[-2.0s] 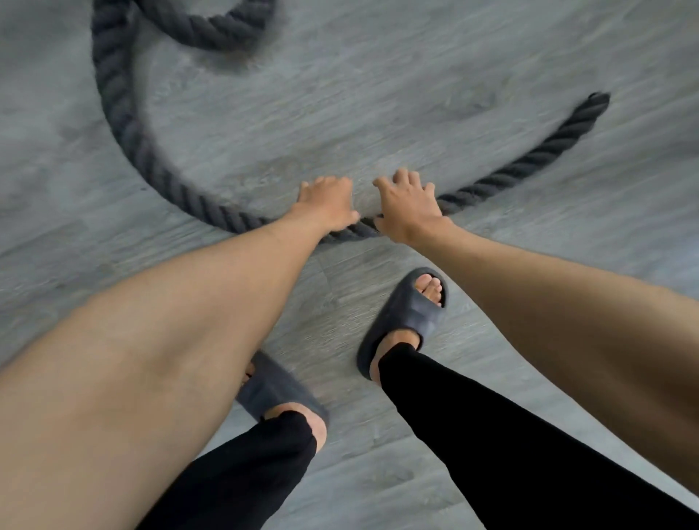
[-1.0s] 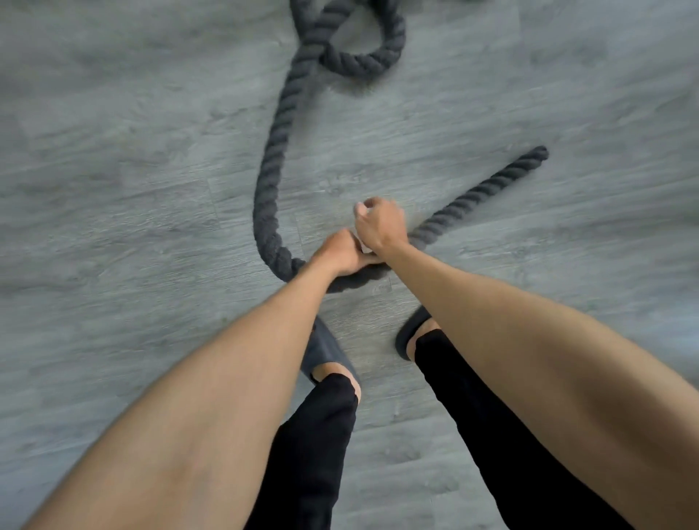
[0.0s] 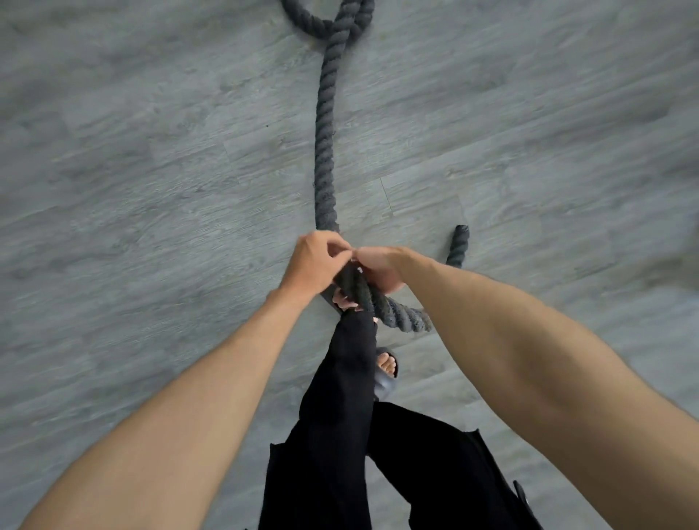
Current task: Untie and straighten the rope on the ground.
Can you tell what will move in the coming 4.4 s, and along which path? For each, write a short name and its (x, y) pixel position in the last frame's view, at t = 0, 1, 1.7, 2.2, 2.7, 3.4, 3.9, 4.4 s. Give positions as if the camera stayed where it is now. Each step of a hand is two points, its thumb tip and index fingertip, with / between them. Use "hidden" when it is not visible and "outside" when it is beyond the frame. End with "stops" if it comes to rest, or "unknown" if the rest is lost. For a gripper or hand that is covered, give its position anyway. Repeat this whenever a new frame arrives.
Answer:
thick dark gray twisted rope: (325, 208) (369, 283) outside outside outside outside outside outside
left hand: (349, 253)/(352, 252) (346, 368)/(348, 368) (230, 179)/(240, 179) outside outside outside outside outside
right hand: (341, 251)/(340, 289) (348, 310)/(358, 320) (273, 200)/(282, 210) outside outside outside outside outside

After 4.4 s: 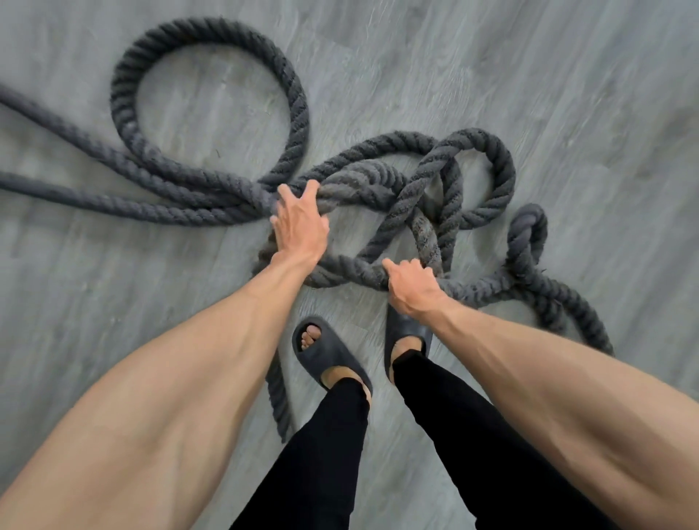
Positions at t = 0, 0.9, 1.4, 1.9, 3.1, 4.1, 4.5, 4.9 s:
thick dark gray twisted rope: (366, 191) (406, 204) (401, 220) (379, 255) (266, 351) (459, 88) (432, 124) (432, 124)
left hand: (321, 217)/(314, 191) (417, 227)/(406, 240) (393, 291)/(367, 321) (284, 384)/(257, 412) (124, 380)/(164, 375) outside outside (352, 178)/(340, 158)
right hand: (400, 284)/(390, 267) (399, 292)/(390, 274) (431, 336)/(434, 311) (338, 466)/(355, 454) outside/(261, 529) outside (522, 40)/(535, 28) (385, 201)/(392, 190)

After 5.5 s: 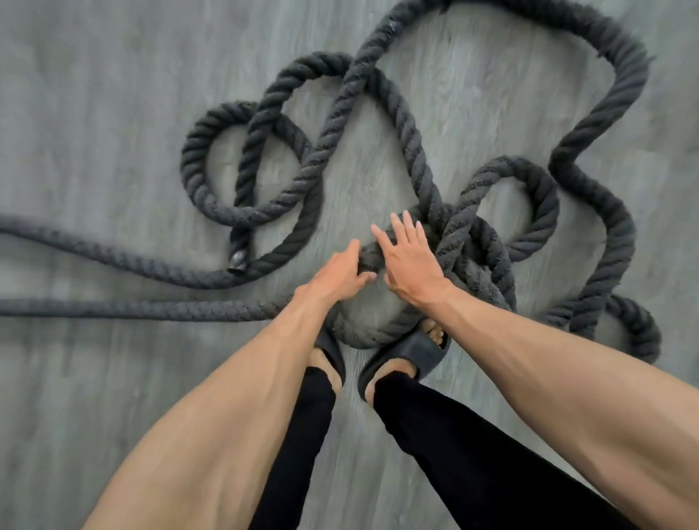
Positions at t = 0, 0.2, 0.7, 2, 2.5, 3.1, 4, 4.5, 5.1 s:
thick dark gray twisted rope: (374, 255) (353, 303) outside outside outside outside outside outside outside
left hand: (373, 277)/(355, 265) (346, 336)/(323, 313) (257, 522)/(245, 517) outside outside outside outside outside outside
right hand: (386, 273)/(379, 232) (378, 311)/(368, 280) (331, 506)/(337, 466) outside outside outside outside outside outside

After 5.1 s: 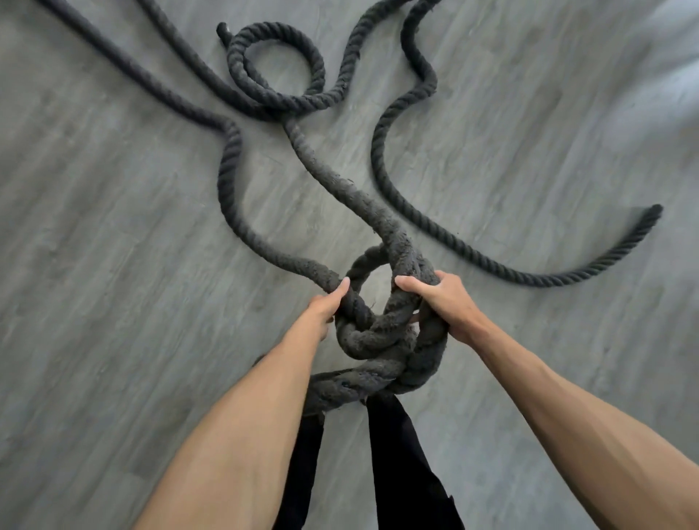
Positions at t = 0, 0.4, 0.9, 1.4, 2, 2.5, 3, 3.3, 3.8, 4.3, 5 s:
thick dark gray twisted rope: (399, 251) (431, 260) (449, 239) (414, 252) (430, 241) (434, 289) (453, 363) (435, 416) (394, 466) (489, 529) outside
left hand: (352, 277)/(328, 301) (374, 283)/(348, 298) (354, 255)/(349, 272) (328, 225)/(325, 228) (347, 243)/(383, 258) (446, 347)/(432, 347) (446, 428)/(441, 462) (405, 427)/(470, 475) (315, 453)/(352, 455) (451, 480)/(434, 487) outside
right hand: (393, 284)/(404, 285) (435, 275)/(434, 281) (470, 250)/(487, 237) (484, 356)/(484, 308) (427, 279)/(429, 312) (441, 267)/(438, 293) (449, 308)/(442, 316) (441, 347)/(420, 357) (440, 464)/(434, 471) (458, 489)/(449, 486) (528, 515)/(512, 502)

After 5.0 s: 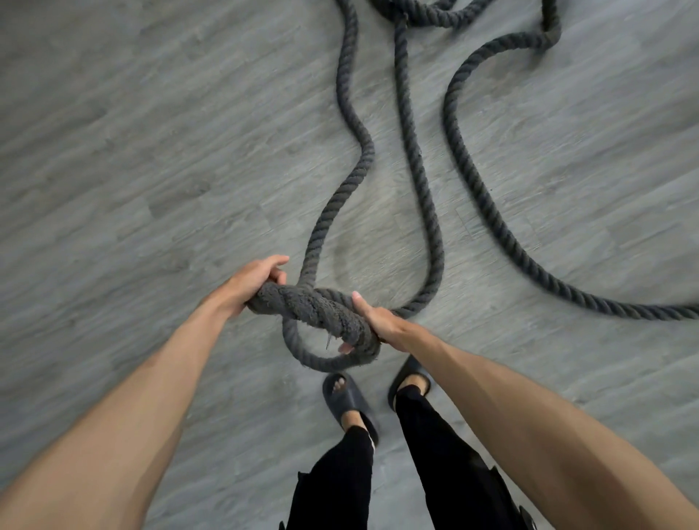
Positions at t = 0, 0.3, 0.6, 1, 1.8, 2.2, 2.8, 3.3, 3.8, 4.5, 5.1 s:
thick dark gray twisted rope: (322, 311) (329, 357) (355, 441) (421, 497) outside outside outside outside outside outside outside
left hand: (290, 259)/(284, 290) (296, 314)/(288, 340) (352, 410)/(336, 423) (444, 493)/(424, 499) (550, 467)/(517, 484) outside outside outside outside outside outside
right hand: (345, 293)/(353, 327) (367, 333)/(379, 344) (379, 432)/(383, 430) (466, 486)/(476, 487) outside outside outside outside outside outside outside

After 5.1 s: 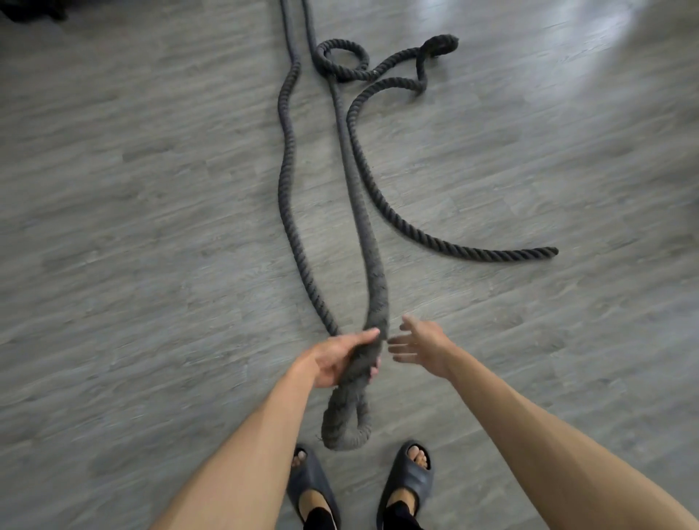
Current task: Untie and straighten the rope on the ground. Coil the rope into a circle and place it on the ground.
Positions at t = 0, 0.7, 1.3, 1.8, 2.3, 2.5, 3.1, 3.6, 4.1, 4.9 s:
thick dark gray twisted rope: (375, 322) (331, 360) (428, 392) (444, 386) (504, 483) outside outside outside outside (550, 435)
left hand: (390, 346)/(389, 359) (336, 344)/(335, 367) (424, 424)/(426, 415) (426, 414)/(439, 389) (419, 514)/(427, 496) (453, 501)/(446, 508) outside outside outside (542, 450)/(532, 424)
right hand: (396, 316)/(389, 330) outside (413, 362)/(421, 372) (469, 349)/(473, 354) (487, 509)/(483, 501) outside outside outside outside (568, 442)/(555, 427)

